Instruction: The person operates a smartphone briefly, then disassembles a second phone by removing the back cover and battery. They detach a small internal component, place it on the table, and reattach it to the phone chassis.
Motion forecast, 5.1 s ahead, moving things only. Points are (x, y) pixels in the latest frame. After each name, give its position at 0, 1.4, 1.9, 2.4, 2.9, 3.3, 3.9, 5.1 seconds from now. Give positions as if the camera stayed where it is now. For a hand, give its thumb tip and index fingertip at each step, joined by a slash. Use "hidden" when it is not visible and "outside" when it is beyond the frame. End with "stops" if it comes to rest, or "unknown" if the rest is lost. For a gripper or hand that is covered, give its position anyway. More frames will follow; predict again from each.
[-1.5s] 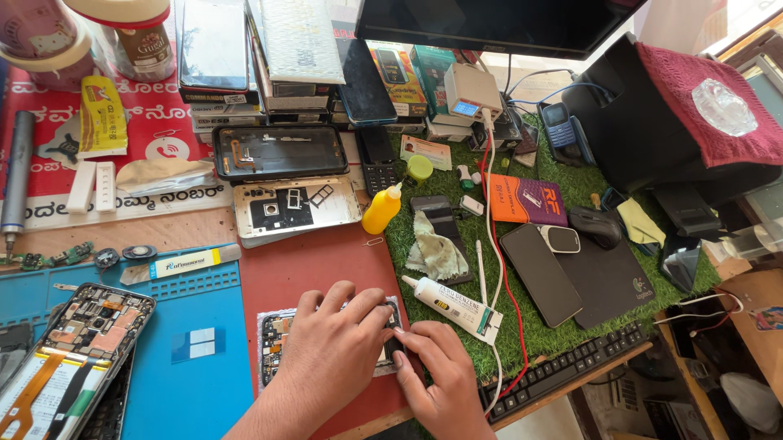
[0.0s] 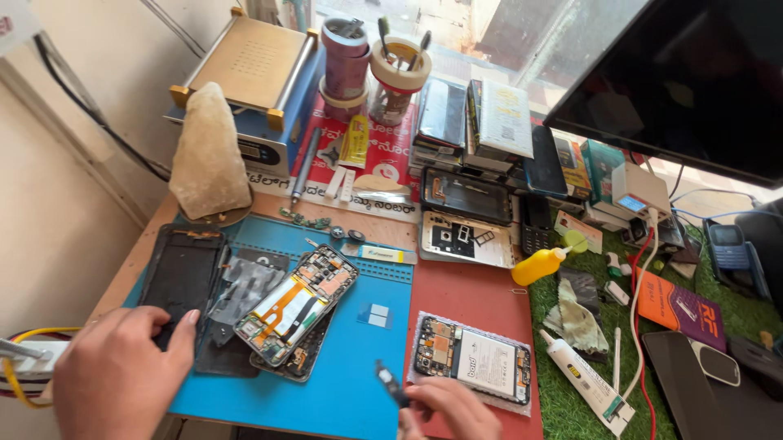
black speaker module with white label: (391, 384) (212, 408) stops
black speaker module: (164, 334) (374, 377) (366, 365) (370, 361) (373, 360) (376, 361) (385, 358) (406, 336)
left hand: (188, 314)/(159, 321) (349, 390)/(342, 359) (348, 365)/(348, 340) (353, 367)/(351, 334) (358, 380)/(353, 330) (362, 384)/(358, 333) (373, 379)/(359, 338) (383, 349)/(381, 316)
right hand: (409, 408)/(413, 389) (388, 391)/(389, 372) (378, 410)/(388, 369) (380, 403)/(390, 372) (375, 403)/(390, 375) (378, 403)/(391, 376) (408, 381)/(396, 375) (404, 367)/(414, 350)

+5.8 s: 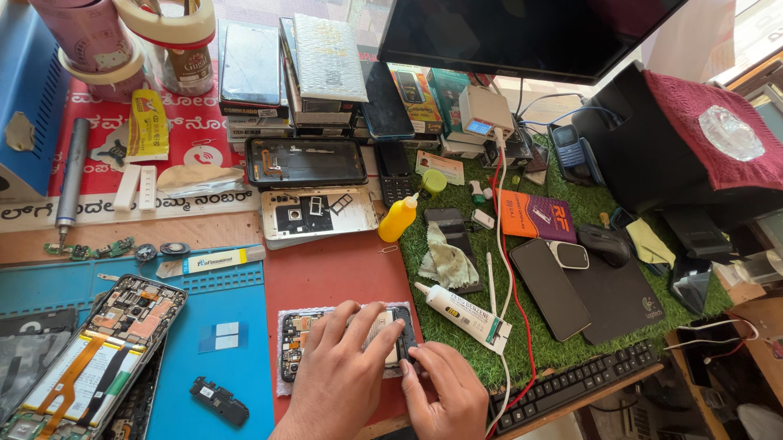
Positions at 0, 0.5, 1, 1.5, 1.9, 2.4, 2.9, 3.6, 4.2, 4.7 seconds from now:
left hand: (379, 354)/(393, 324) (377, 358)/(395, 324) (381, 360)/(392, 326) (376, 359)/(392, 324) (375, 359)/(393, 329) (375, 362)/(393, 330) (376, 366)/(393, 338) (398, 384)/(392, 340) (396, 386)/(392, 338) (395, 386)/(387, 336)
right hand: (408, 366)/(416, 349) (408, 365)/(415, 347) (405, 369)/(412, 348) (411, 367)/(410, 349) (413, 369)/(408, 346) (421, 339)/(419, 318) (412, 328)/(411, 312) (408, 337)/(408, 312) stops

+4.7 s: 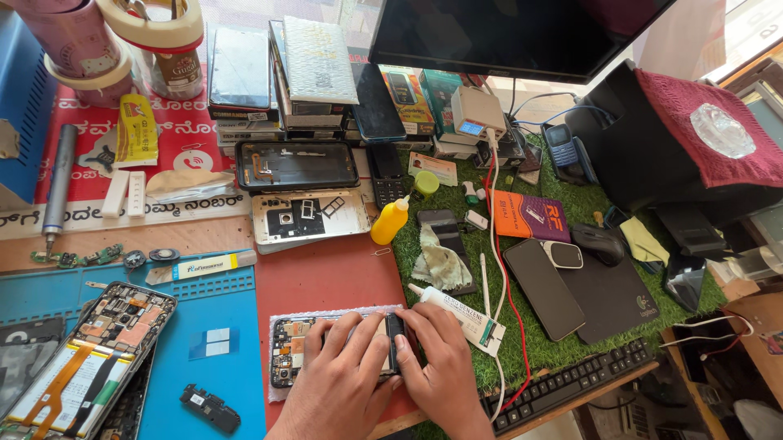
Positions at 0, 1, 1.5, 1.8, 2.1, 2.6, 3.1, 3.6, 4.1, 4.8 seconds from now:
black speaker module: (395, 340) (397, 338) (397, 337) (397, 338) (397, 339) (397, 334) (407, 328) (423, 335) stops
left hand: (391, 388)/(382, 338) (389, 383)/(386, 334) (389, 382)/(381, 332) (391, 385)/(381, 330) (391, 386)/(382, 332) (390, 375)/(378, 321) (394, 370)/(381, 311) (400, 374)/(384, 308) (408, 372)/(387, 297) (402, 385)/(394, 303)
right hand: (401, 340)/(403, 312) (400, 344)/(406, 316) (395, 345)/(406, 310) (400, 343)/(408, 315) (399, 346)/(406, 316) (399, 340)/(403, 305) (399, 330)/(401, 293) (433, 326)/(441, 306) (429, 327)/(436, 309) (424, 326)/(423, 309)

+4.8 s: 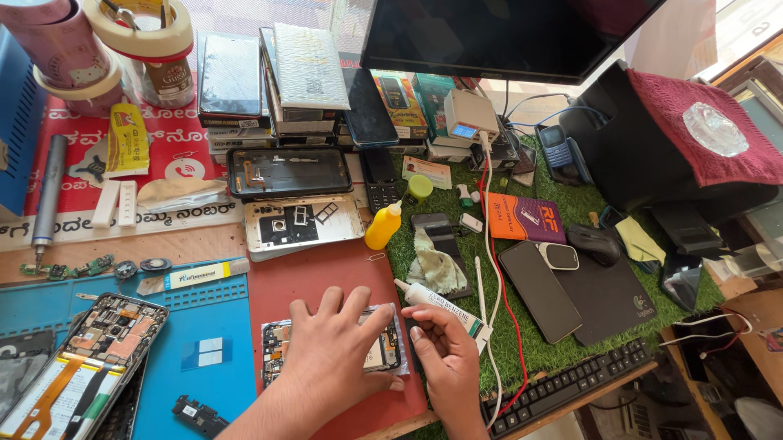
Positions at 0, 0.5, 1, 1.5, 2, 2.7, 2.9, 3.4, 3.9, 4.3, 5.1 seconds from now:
black speaker module: (416, 342) (414, 339) (404, 332) (404, 336) (407, 338) (412, 338) (416, 338) (430, 347) (423, 350) (426, 352) (391, 338)
left hand: (395, 394)/(386, 311) (394, 400)/(392, 310) (380, 384)/(375, 298) (382, 385)/(380, 309) (388, 387)/(381, 308) (389, 390)/(384, 322) (387, 391)/(381, 328) (387, 400)/(385, 326) (385, 397)/(381, 327) (388, 396)/(380, 328) (374, 386)/(368, 308)
right hand: (417, 333)/(416, 316) (417, 334)/(412, 318) (404, 334)/(390, 308) (403, 335)/(392, 312) (408, 335)/(398, 317) (410, 356)/(397, 330) (411, 351)/(398, 330) (415, 336)/(420, 326) (413, 355)/(414, 337) (424, 363)/(428, 342) (392, 345)/(396, 328)

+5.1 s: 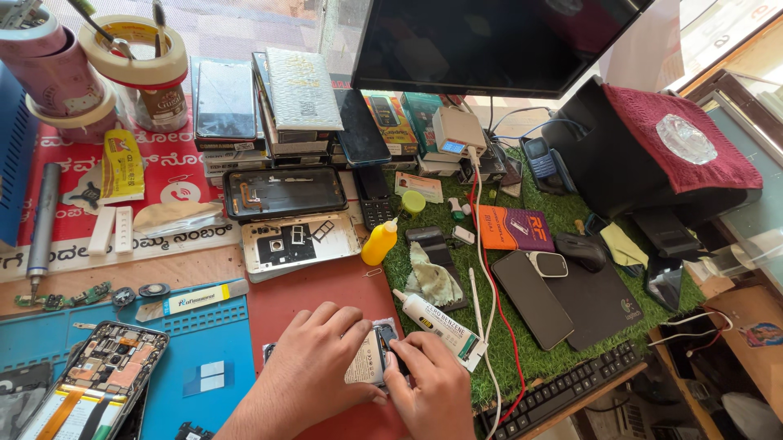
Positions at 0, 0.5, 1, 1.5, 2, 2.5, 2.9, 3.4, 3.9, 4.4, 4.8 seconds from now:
left hand: (376, 402)/(367, 324) (374, 402)/(368, 326) (371, 403)/(368, 329) (370, 405)/(367, 331) (371, 406)/(367, 331) (372, 408)/(367, 330) (375, 412)/(367, 329) (374, 411)/(367, 331) (378, 411)/(380, 332) (387, 402)/(377, 337) (385, 405)/(381, 341)
right hand: (392, 360)/(396, 342) (386, 358)/(393, 342) (387, 359)/(392, 342) (381, 362)/(390, 342) (381, 367)/(391, 342) (388, 367)/(391, 342) (393, 365)/(391, 342) (393, 366)/(389, 334) (392, 371)/(390, 338) (404, 381)/(399, 352) (400, 379)/(398, 358)

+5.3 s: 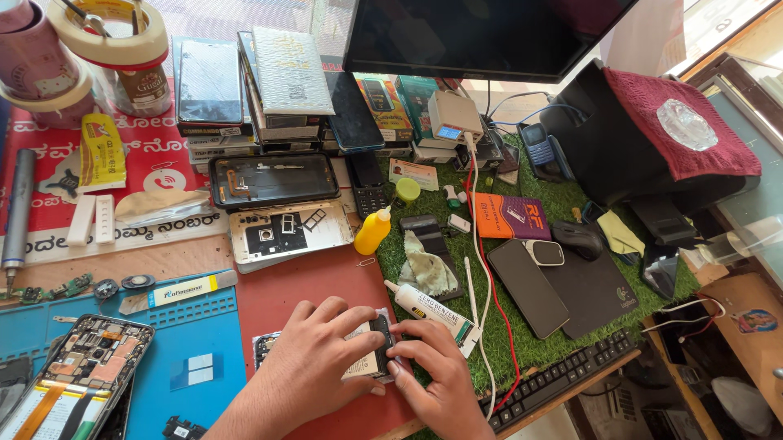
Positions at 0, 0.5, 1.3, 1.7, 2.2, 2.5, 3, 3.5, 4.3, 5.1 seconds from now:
left hand: (379, 395)/(378, 341) (379, 397)/(377, 344) (382, 391)/(385, 350) (373, 385)/(383, 361) (374, 383)/(386, 356) (373, 380)/(386, 353) (379, 385)/(387, 310) (380, 386)/(385, 300) (377, 389)/(380, 294) (368, 353)/(389, 326)
right hand: (395, 368)/(395, 355) (392, 370)/(396, 350) (400, 369)/(407, 352) (403, 369)/(407, 354) (400, 370)/(403, 354) (399, 369)/(404, 354) (396, 370)/(401, 348) (392, 373)/(399, 341) (396, 369)/(404, 348) (398, 349)/(402, 328)

